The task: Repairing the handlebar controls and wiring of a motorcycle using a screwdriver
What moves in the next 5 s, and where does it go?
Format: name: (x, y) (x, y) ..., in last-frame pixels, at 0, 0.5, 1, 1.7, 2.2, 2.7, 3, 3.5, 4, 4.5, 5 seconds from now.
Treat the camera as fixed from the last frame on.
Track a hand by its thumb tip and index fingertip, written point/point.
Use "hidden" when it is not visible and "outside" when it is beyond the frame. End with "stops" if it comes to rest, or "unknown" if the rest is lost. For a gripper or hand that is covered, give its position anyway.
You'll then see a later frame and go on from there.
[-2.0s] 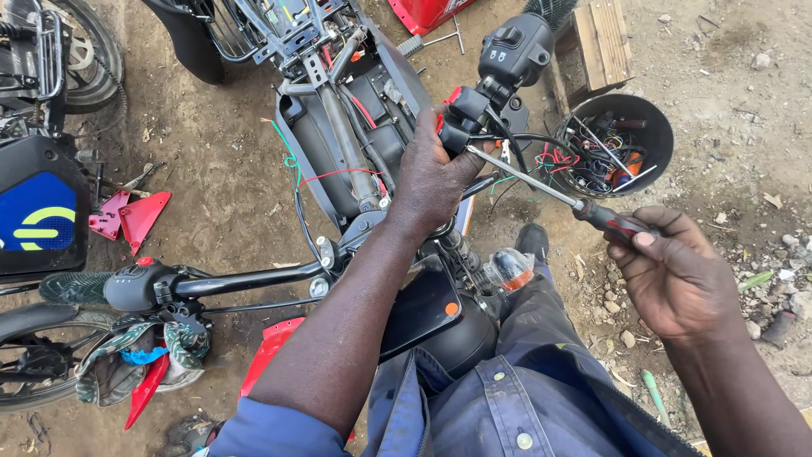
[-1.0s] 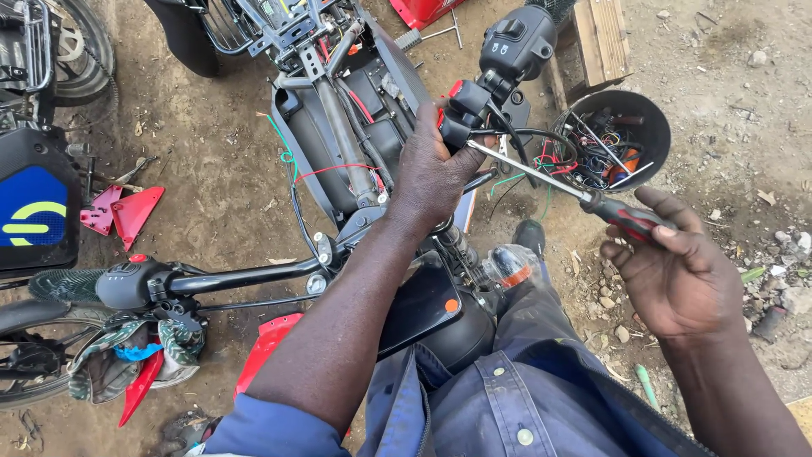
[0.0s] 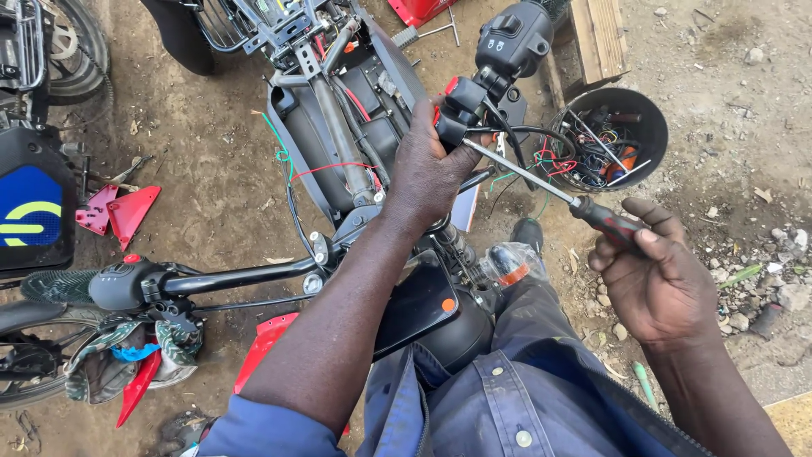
screwdriver with black and red handle: (580, 206) (575, 207) (579, 204) (576, 209) (577, 209) (582, 212) (573, 219) (572, 223) (576, 226) (579, 217) (573, 223)
right hand: (637, 236)/(629, 208) (638, 235)/(630, 213) (645, 234)/(637, 218) (642, 223)/(619, 228) (644, 233)/(619, 232) (619, 255)/(645, 224) (632, 262)/(609, 249) (580, 249)/(593, 219) (597, 287)/(591, 220) (596, 249)/(611, 209) (587, 270)/(588, 222)

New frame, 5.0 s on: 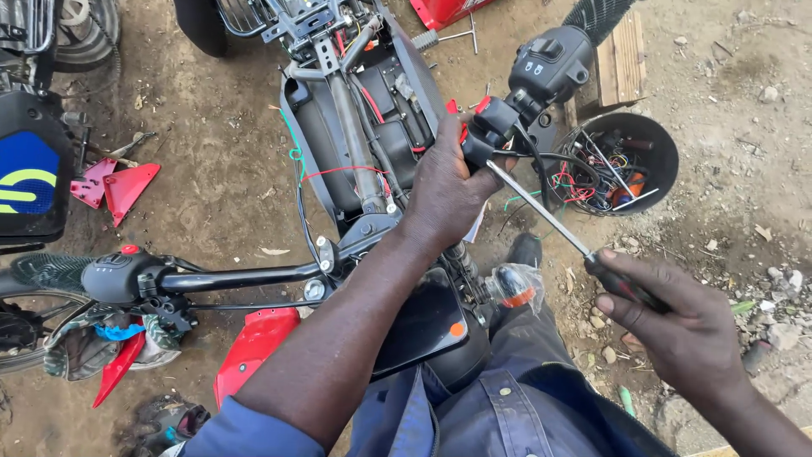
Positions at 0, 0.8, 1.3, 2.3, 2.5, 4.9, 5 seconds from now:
screwdriver with black and red handle: (591, 259) (599, 250) (592, 258) (596, 344) (590, 341) hidden hidden
left hand: (510, 164)/(485, 120) (510, 164)/(485, 127) (512, 168)/(488, 132) (503, 167)/(466, 134) (502, 167)/(471, 139) (503, 161)/(482, 111) (498, 161)/(474, 116)
right hand: (601, 308)/(607, 259) (611, 277)/(606, 258) (604, 302)/(608, 257) (623, 375)/(606, 342) (615, 372)/(600, 340) unknown

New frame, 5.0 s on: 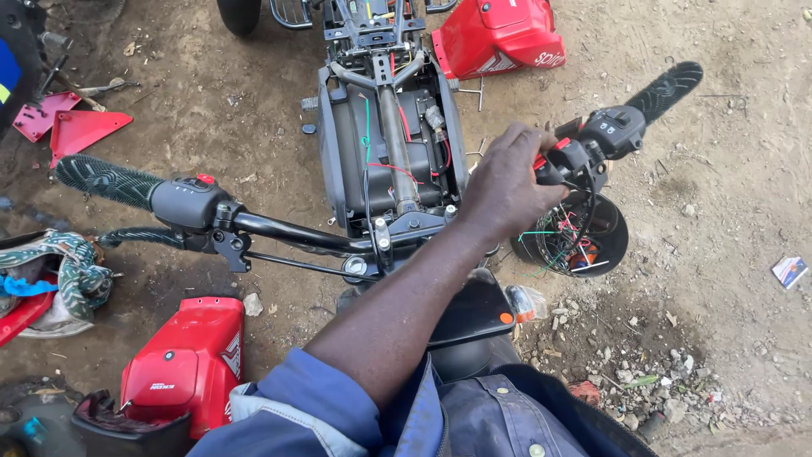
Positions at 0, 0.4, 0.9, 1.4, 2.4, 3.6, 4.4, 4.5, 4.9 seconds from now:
screwdriver with black and red handle: hidden hidden hidden (692, 302) (623, 276) (619, 235) (589, 259) (594, 262) (602, 275)
small black switch with red button: (547, 171) (547, 169) (547, 174) (566, 167) (545, 178) stops
black cable with red wire ends: (590, 213) (590, 213) (590, 213) (590, 213) (581, 232) (548, 253) (513, 247) (518, 246) (521, 248)
left hand: (561, 190)/(550, 150) (559, 189)/(529, 162) (585, 194)/(548, 171) (584, 191)/(548, 152) (540, 218)/(536, 198) (551, 221)/(550, 195) (546, 216)/(535, 208) (545, 217)/(536, 208) (535, 222)/(538, 207)

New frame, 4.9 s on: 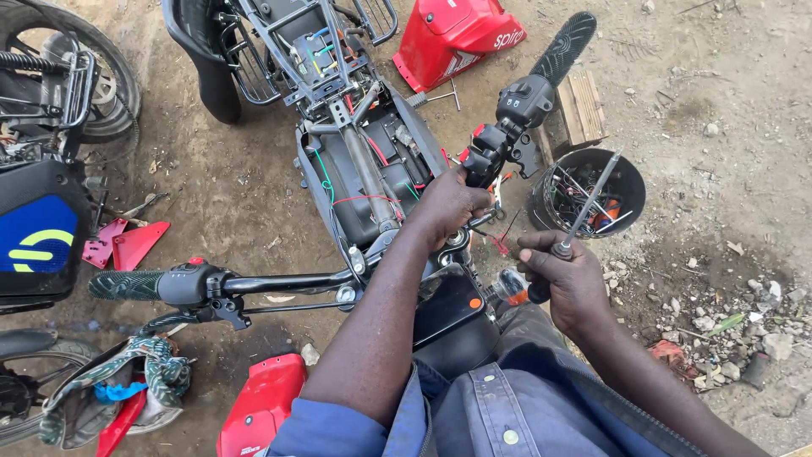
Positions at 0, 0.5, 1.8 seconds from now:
screwdriver with black and red handle: (571, 235) (600, 260) (649, 302)
black cable with red wire ends: (486, 235) (489, 218) (469, 226)
left hand: (488, 207)/(490, 192) (482, 206)/(482, 187) (333, 275)/(356, 252)
right hand: (518, 257)/(523, 242) (548, 283)/(551, 267) (608, 313)/(607, 302)

